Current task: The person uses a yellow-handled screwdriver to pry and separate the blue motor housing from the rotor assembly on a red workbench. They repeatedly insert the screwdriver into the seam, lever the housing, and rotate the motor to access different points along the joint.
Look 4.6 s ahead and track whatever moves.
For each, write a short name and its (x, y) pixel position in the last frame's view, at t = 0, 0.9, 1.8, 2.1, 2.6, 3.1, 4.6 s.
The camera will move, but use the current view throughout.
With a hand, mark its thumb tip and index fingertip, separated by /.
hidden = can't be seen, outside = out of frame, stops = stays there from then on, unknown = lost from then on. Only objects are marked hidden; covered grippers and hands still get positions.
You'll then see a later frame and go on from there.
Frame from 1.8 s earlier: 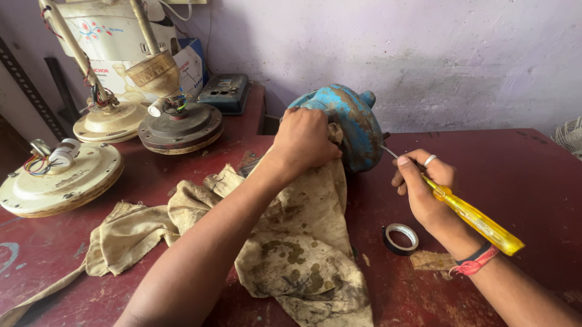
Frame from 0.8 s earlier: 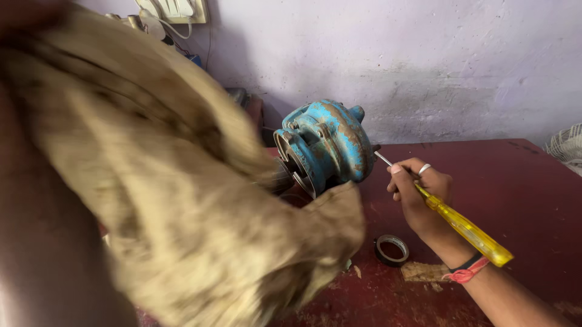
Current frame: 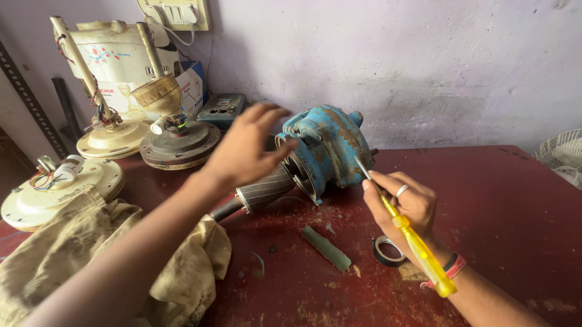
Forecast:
yellow-handled screwdriver: (406, 232) (353, 221) (352, 221) (360, 224) (358, 226) (363, 228) (370, 223)
left hand: (296, 144)/(286, 114) (283, 128)/(295, 133) (281, 130)/(294, 136) (282, 129)/(293, 137) (281, 130)/(292, 136) (281, 129)/(293, 135) (281, 127)/(286, 145)
right hand: (368, 181)/(370, 173) (331, 183)/(331, 172) (327, 180)/(329, 171) (327, 178)/(329, 173) (327, 181)/(330, 176) (329, 181)/(332, 176) (332, 179)/(334, 177)

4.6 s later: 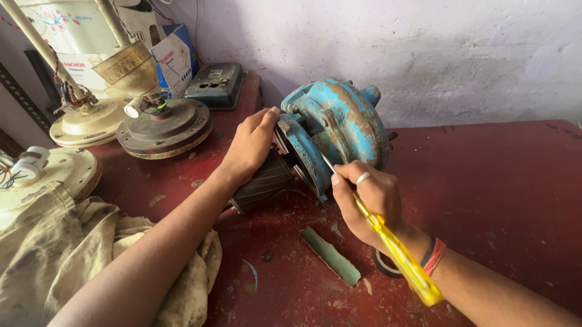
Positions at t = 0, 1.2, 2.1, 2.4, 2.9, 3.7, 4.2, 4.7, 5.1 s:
yellow-handled screwdriver: (378, 225) (369, 219) (366, 228) (376, 221) (362, 242) (357, 244) (352, 239) (413, 98) (291, 55)
left hand: (273, 108)/(281, 129) (272, 108)/(279, 119) (273, 106)/(279, 118) (271, 107)/(277, 117) (277, 119)/(292, 115) (297, 150)/(299, 157) (311, 163)/(327, 186) (313, 119)/(297, 106) (304, 125)/(309, 129)
right hand: (333, 171)/(336, 169) (330, 170)/(333, 165) (326, 172)/(328, 167) (329, 166)/(332, 162) (322, 191)/(323, 182) (320, 191)/(320, 180) (323, 195)/(321, 170) (341, 118)/(332, 121) (282, 95)/(286, 99)

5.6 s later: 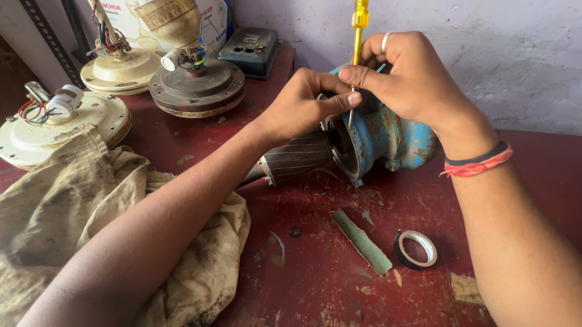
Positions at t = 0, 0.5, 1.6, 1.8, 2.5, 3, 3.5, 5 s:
yellow-handled screwdriver: (359, 32) (358, 26) (355, 25) (348, 27) (355, 22) (346, 29) (363, 21) (380, 19)
left hand: (358, 102)/(354, 108) (357, 94)/(353, 106) (356, 99)/(353, 109) (357, 103)/(357, 109) (349, 147)/(360, 88) stops
right hand: (344, 74)/(354, 76) (343, 72)/(352, 70) (341, 74)/(351, 74) (338, 74)/(349, 76) (349, 81)/(350, 73) (341, 88)/(346, 80) (349, 76)/(351, 68) (354, 80)/(360, 75)

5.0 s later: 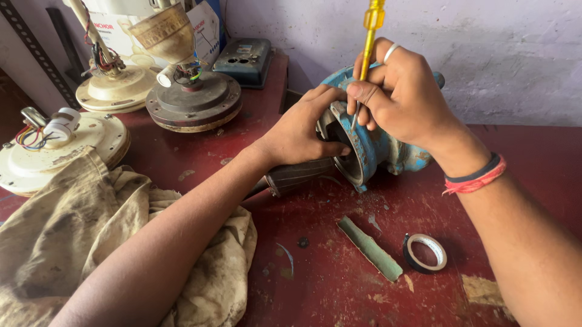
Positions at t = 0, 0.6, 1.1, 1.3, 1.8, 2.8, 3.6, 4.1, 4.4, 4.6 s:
yellow-handled screwdriver: (372, 27) (376, 30) (370, 30) (385, 29) (453, 170) (407, 225) (397, 225) (404, 226) (399, 219) (401, 228)
left hand: (346, 154)/(353, 97) (345, 155)/(352, 96) (345, 154)/(351, 97) (344, 153)/(350, 96) (343, 152)/(348, 99) (362, 149)/(367, 171) (360, 144)/(368, 174) (362, 140)/(372, 170) stops
right hand: (350, 88)/(355, 83) (350, 87)/(353, 83) (348, 90)/(353, 83) (354, 86)/(360, 78) (376, 142)/(385, 146) (369, 171)/(377, 164) (371, 173)/(374, 171) (375, 171)/(376, 170) stops

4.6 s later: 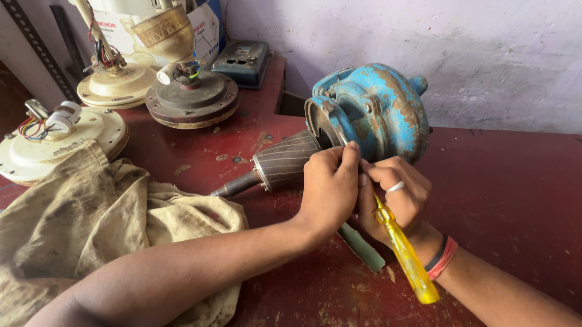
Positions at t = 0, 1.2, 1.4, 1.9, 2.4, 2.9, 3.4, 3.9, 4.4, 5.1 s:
left hand: (352, 136)/(360, 163) (354, 136)/(363, 165) (352, 137)/(362, 163) (351, 136)/(366, 165) (349, 140)/(363, 166) (352, 144)/(366, 173) (356, 140)/(369, 171) (356, 145)/(367, 176) (354, 142)/(363, 173) (355, 148)/(369, 171)
right hand: (363, 163)/(364, 162) (363, 164)/(367, 167) (364, 163)/(368, 166) (362, 162)/(369, 169) (362, 164)/(368, 171) (364, 166)/(371, 174) (364, 166)/(370, 172) (365, 168)/(370, 175) (362, 166)/(368, 173) (363, 170)/(370, 169)

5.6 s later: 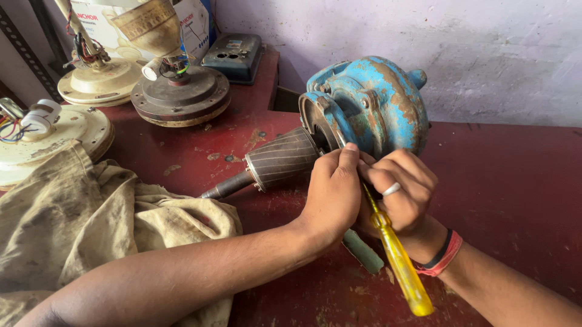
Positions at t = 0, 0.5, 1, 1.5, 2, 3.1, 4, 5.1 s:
yellow-handled screwdriver: (382, 224) (385, 229) (386, 226) (384, 228) (384, 230) (388, 227) (401, 206) (406, 214)
left hand: (352, 147)/(374, 171) (352, 142)/(371, 167) (352, 144)/(374, 169) (352, 142)/(372, 166) (352, 143)/(370, 167) (355, 143)/(374, 169) (320, 88)/(320, 97) (320, 89)/(318, 99)
right hand: (357, 174)/(367, 171) (357, 175)/(370, 176) (358, 175)/(371, 177) (357, 176)/(373, 176) (355, 181)/(373, 177) (358, 174)/(369, 170) (360, 156)/(361, 152) (360, 155)/(364, 155)

